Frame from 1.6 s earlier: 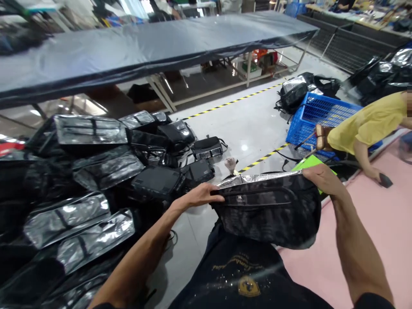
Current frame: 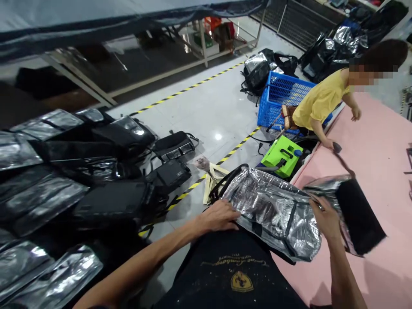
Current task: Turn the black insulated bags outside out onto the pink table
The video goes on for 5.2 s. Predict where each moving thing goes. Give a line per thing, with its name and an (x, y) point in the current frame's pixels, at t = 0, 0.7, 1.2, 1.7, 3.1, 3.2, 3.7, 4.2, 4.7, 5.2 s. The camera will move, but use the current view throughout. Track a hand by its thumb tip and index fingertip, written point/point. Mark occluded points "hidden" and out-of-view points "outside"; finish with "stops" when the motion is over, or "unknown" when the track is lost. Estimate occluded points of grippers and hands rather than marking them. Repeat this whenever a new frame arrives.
black insulated bag with silver lining: (272, 213) (295, 212) (300, 189) (144, 91) (133, 162) stops
black insulated bag with silver lining: hidden hidden (239, 198) (239, 198) (242, 189) (241, 187) (274, 181) (284, 207) (234, 221) (211, 185)
left hand: (238, 228)/(238, 219) (239, 184)/(241, 166) (238, 165)/(230, 151) (109, 143)/(79, 141) unknown
right hand: (310, 200)/(310, 195) (345, 211)/(344, 203) unknown

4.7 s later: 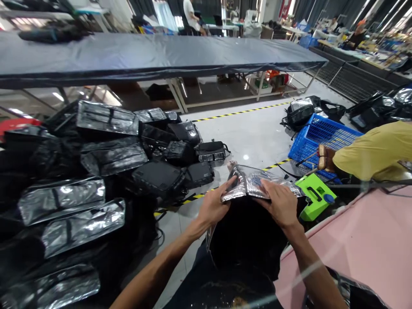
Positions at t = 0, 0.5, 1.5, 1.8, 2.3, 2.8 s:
black insulated bag with silver lining: (248, 223) (238, 184) (235, 175) (236, 171) (235, 175) (231, 166)
left hand: (226, 201)/(236, 177) (219, 185)/(232, 178) (227, 153)/(227, 157) (229, 152)/(228, 156) (230, 156)/(230, 161) unknown
right hand: (256, 195)/(259, 181) (241, 168)/(250, 169) (232, 147)/(237, 157) (235, 142)/(242, 153) (236, 148)/(238, 160) (251, 140)/(255, 151)

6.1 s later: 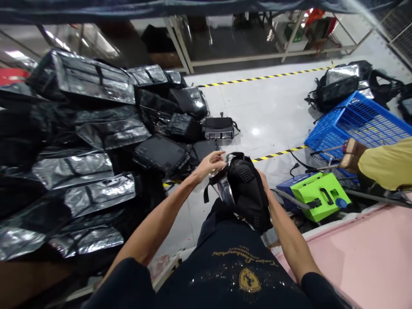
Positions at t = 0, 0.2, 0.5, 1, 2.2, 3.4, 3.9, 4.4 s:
black insulated bag with silver lining: (243, 191) (244, 181) (244, 171) (243, 176) (243, 181) (243, 170) (245, 171) (278, 201)
left hand: (225, 164)/(227, 155) (227, 179)/(222, 162) (230, 173)/(219, 156) (221, 202)/(222, 191) (227, 193)/(224, 184) unknown

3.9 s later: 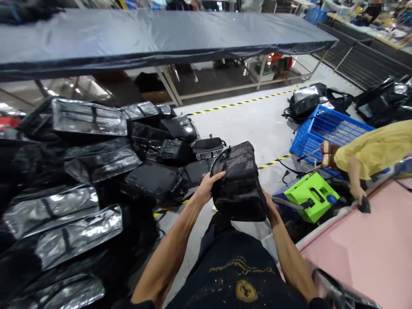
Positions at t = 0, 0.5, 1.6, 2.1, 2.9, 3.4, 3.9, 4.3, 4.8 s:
black insulated bag with silver lining: (238, 183) (286, 215) (296, 236) (274, 194) (222, 94) (222, 109) (221, 113) stops
black insulated bag with silver lining: (336, 292) (336, 292) (336, 292) (336, 292) (336, 292) outside outside (330, 304) (319, 260)
left hand: (227, 174)/(226, 174) (266, 246)/(269, 252) (255, 235)/(259, 238) unknown

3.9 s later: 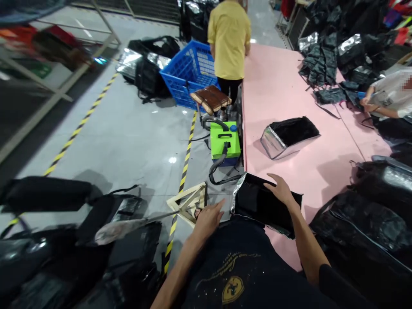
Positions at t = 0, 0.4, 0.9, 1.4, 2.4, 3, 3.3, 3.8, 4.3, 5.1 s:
black insulated bag with silver lining: (265, 204) (238, 208) hidden (33, 302) outside (67, 251) (76, 242) outside outside outside
left hand: (221, 212)/(227, 199) (223, 204)/(207, 186) (145, 251)/(128, 224) (101, 290)/(95, 265) (91, 242)/(97, 243) (111, 235)/(114, 234) (99, 252)/(100, 249) (89, 242)/outside (116, 277)/(106, 272) (95, 268)/(84, 262)
right hand: (264, 184)/(264, 176) (232, 176)/(229, 173) (151, 207)/(116, 214) (109, 240)/(112, 240) (92, 217)/(109, 207) (119, 203)/(110, 197) (174, 177)/(177, 171) (161, 193)/(154, 186) (170, 202)/(162, 203) (72, 236)/(86, 219)

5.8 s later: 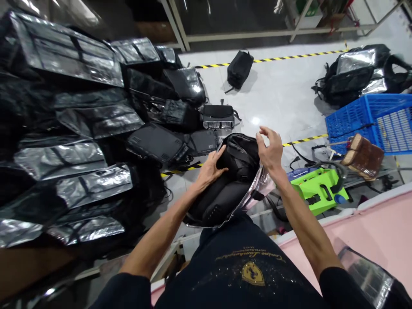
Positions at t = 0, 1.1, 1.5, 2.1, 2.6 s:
black insulated bag with silver lining: (229, 182) (234, 171) (232, 181) (246, 182) (248, 182)
left hand: (226, 170)/(224, 146) (227, 177)/(218, 149) (211, 164)/(213, 158) (242, 186)/(227, 158) (228, 175)/(224, 158)
right hand: (255, 139)/(256, 131) (249, 158)/(249, 151) (254, 162)/(253, 167) (261, 160)/(261, 159) (268, 155)/(274, 166)

